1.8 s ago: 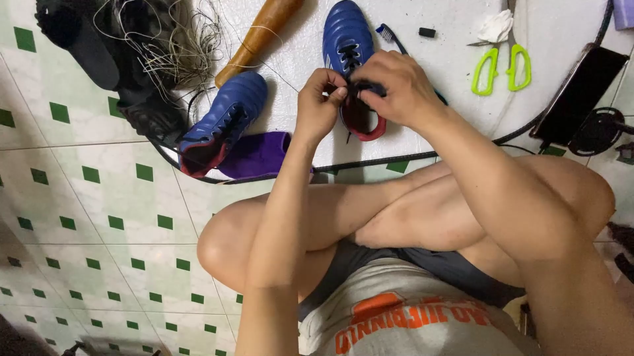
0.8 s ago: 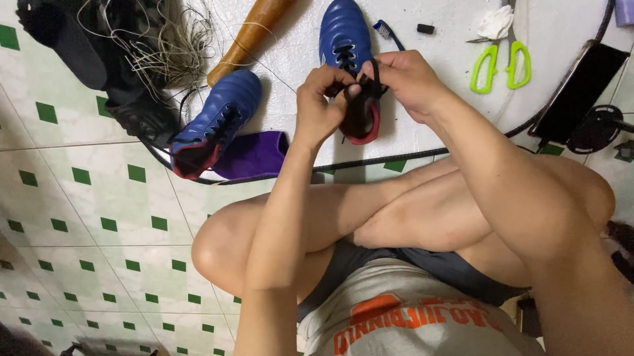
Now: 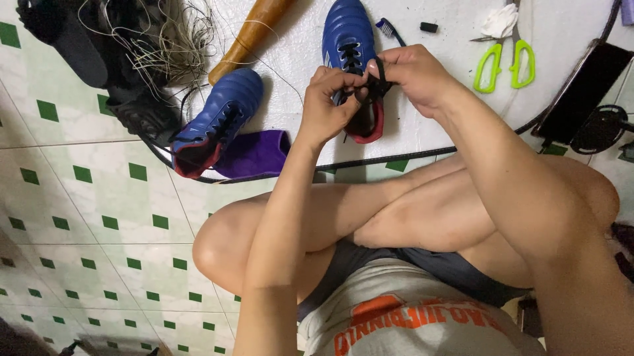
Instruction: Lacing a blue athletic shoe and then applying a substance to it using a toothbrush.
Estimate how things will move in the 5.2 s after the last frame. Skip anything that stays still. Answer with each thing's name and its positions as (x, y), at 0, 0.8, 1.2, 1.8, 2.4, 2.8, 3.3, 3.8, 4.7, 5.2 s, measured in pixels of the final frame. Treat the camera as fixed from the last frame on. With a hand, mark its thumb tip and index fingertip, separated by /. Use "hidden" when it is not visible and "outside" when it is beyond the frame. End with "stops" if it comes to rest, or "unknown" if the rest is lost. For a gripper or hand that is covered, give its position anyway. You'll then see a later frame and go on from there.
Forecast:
left hand: (361, 96)/(364, 83) (362, 96)/(359, 87) (354, 86)/(358, 78) (360, 98)/(361, 93) (355, 94)/(360, 86) (359, 96)/(359, 86) (361, 92)/(361, 91) (357, 87)/(358, 93) (356, 88)/(359, 91) (353, 91)/(350, 88)
right hand: (371, 69)/(366, 73) (377, 89)/(371, 81) (375, 86)/(371, 83) (376, 86)/(373, 87) (388, 86)/(373, 69) (386, 77)/(372, 75) (378, 89)/(366, 82) (413, 71)/(375, 61) (370, 89)/(368, 71) (374, 88)/(375, 84)

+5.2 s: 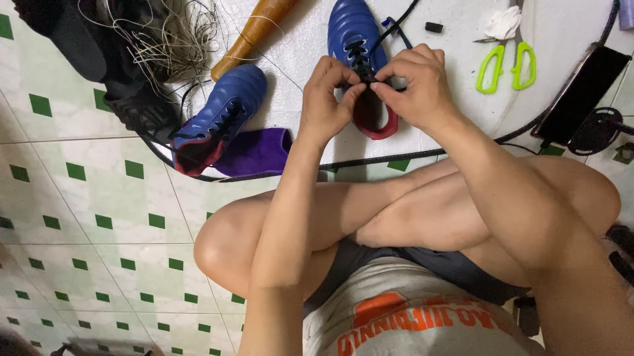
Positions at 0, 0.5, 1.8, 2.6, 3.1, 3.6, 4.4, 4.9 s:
left hand: (358, 89)/(355, 86) (361, 93)/(363, 83) (362, 98)/(360, 98) (362, 101)/(363, 100) (362, 102)/(361, 99) (362, 100)/(359, 100) (363, 99)/(363, 95) (360, 92)/(355, 100)
right hand: (378, 87)/(380, 82) (376, 89)/(379, 88) (371, 99)/(374, 92) (382, 95)/(371, 71) (379, 103)/(364, 74) (371, 105)/(362, 81) (374, 94)/(368, 71) (368, 101)/(364, 77)

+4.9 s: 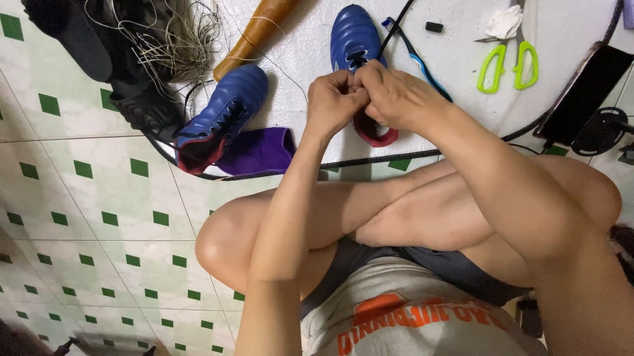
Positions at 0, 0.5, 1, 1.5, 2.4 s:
black shoelace: (360, 69) (358, 68) (362, 65) (362, 67) (364, 54)
left hand: (361, 92)/(356, 100) (354, 88)/(358, 92) (358, 94)/(359, 94) (357, 89)/(358, 92) (360, 69)/(358, 66)
right hand: (369, 101)/(365, 78) (375, 94)/(360, 73) (379, 90)/(364, 79) (374, 91)/(372, 89) (374, 90)/(372, 65)

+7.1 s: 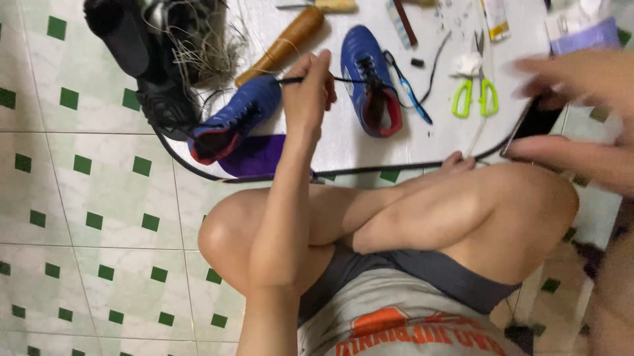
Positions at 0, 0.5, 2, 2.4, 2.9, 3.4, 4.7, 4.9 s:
blue athletic shoe with red lining: (369, 79) (369, 79) (364, 102) (363, 109) (361, 104) (360, 108) (365, 100) (367, 97)
black shoelace: (367, 75) (362, 81) (368, 105) (365, 110) (360, 99) (370, 88) stops
left hand: (323, 56)/(326, 79) (309, 61)/(318, 75) (349, 120)/(340, 124) (335, 132)/(332, 120) (306, 106)/(290, 89) (354, 143)/(340, 100) (345, 130)/(341, 114) (360, 133)/(344, 102)
right hand: (526, 152)/(524, 64) (400, 89)/(395, 66) (385, 121)/(388, 105) (389, 115)/(397, 120) (413, 100)/(414, 87) (375, 139)/(382, 103) (390, 121)/(396, 99) (386, 126)/(384, 107)

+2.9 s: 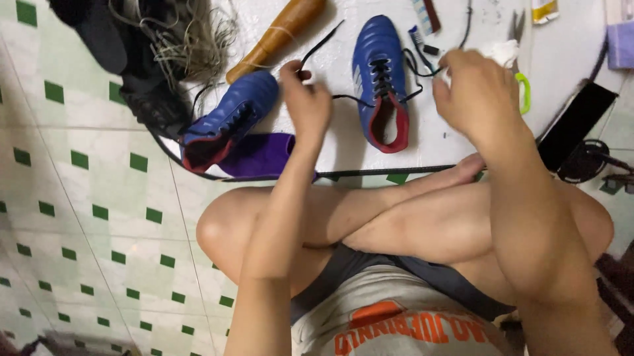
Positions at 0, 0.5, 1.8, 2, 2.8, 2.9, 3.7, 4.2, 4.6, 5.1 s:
black shoelace: (381, 83) (395, 70) (395, 70) (395, 70) (395, 70) (395, 70) (392, 75) stops
left hand: (318, 84)/(300, 63) (371, 127)/(356, 78) (361, 112)/(358, 94) (377, 116)/(361, 79) (373, 118)/(359, 82) (373, 119)/(359, 82) (373, 118)/(380, 85) (377, 111)/(385, 102) (379, 109)/(384, 99) (375, 104)/(375, 106)
right hand: (443, 81)/(446, 65) (394, 122)/(405, 80) (413, 101)/(422, 77) (408, 109)/(408, 88) (402, 93)/(400, 94) (401, 94)/(398, 95) (409, 80)/(397, 77) (401, 116)/(411, 109) (406, 117)/(417, 112) (407, 117)/(415, 113)

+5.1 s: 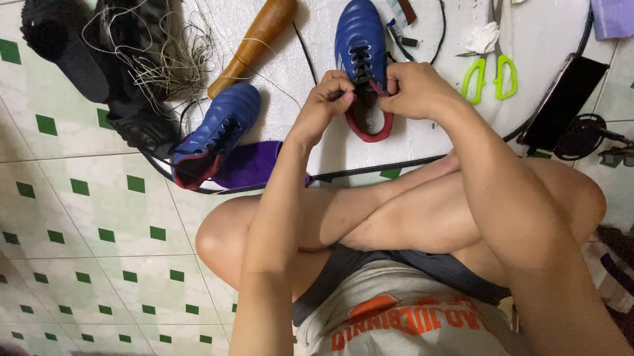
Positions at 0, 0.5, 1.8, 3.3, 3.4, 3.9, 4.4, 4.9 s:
blue athletic shoe with red lining: (363, 69) (358, 74) (349, 79) (356, 74) (358, 76) (357, 76) (356, 75) (345, 67)
black shoelace: (361, 65) (355, 71) (344, 78) (343, 80) (350, 68) (354, 69) (353, 67) (343, 53)
left hand: (353, 96)/(353, 98) (353, 101)/(354, 105) (347, 108)/(337, 117) (297, 77)/(317, 46) (330, 106)/(331, 56) (356, 119)/(345, 103) (356, 115)/(345, 99) (335, 102)/(327, 90)
right hand: (388, 105)/(397, 100) (382, 110)/(391, 102) (385, 101)/(385, 76) (382, 106)/(388, 87) (384, 119)/(396, 95) (378, 96)/(373, 94) (376, 97)/(372, 96) (425, 50)/(408, 25)

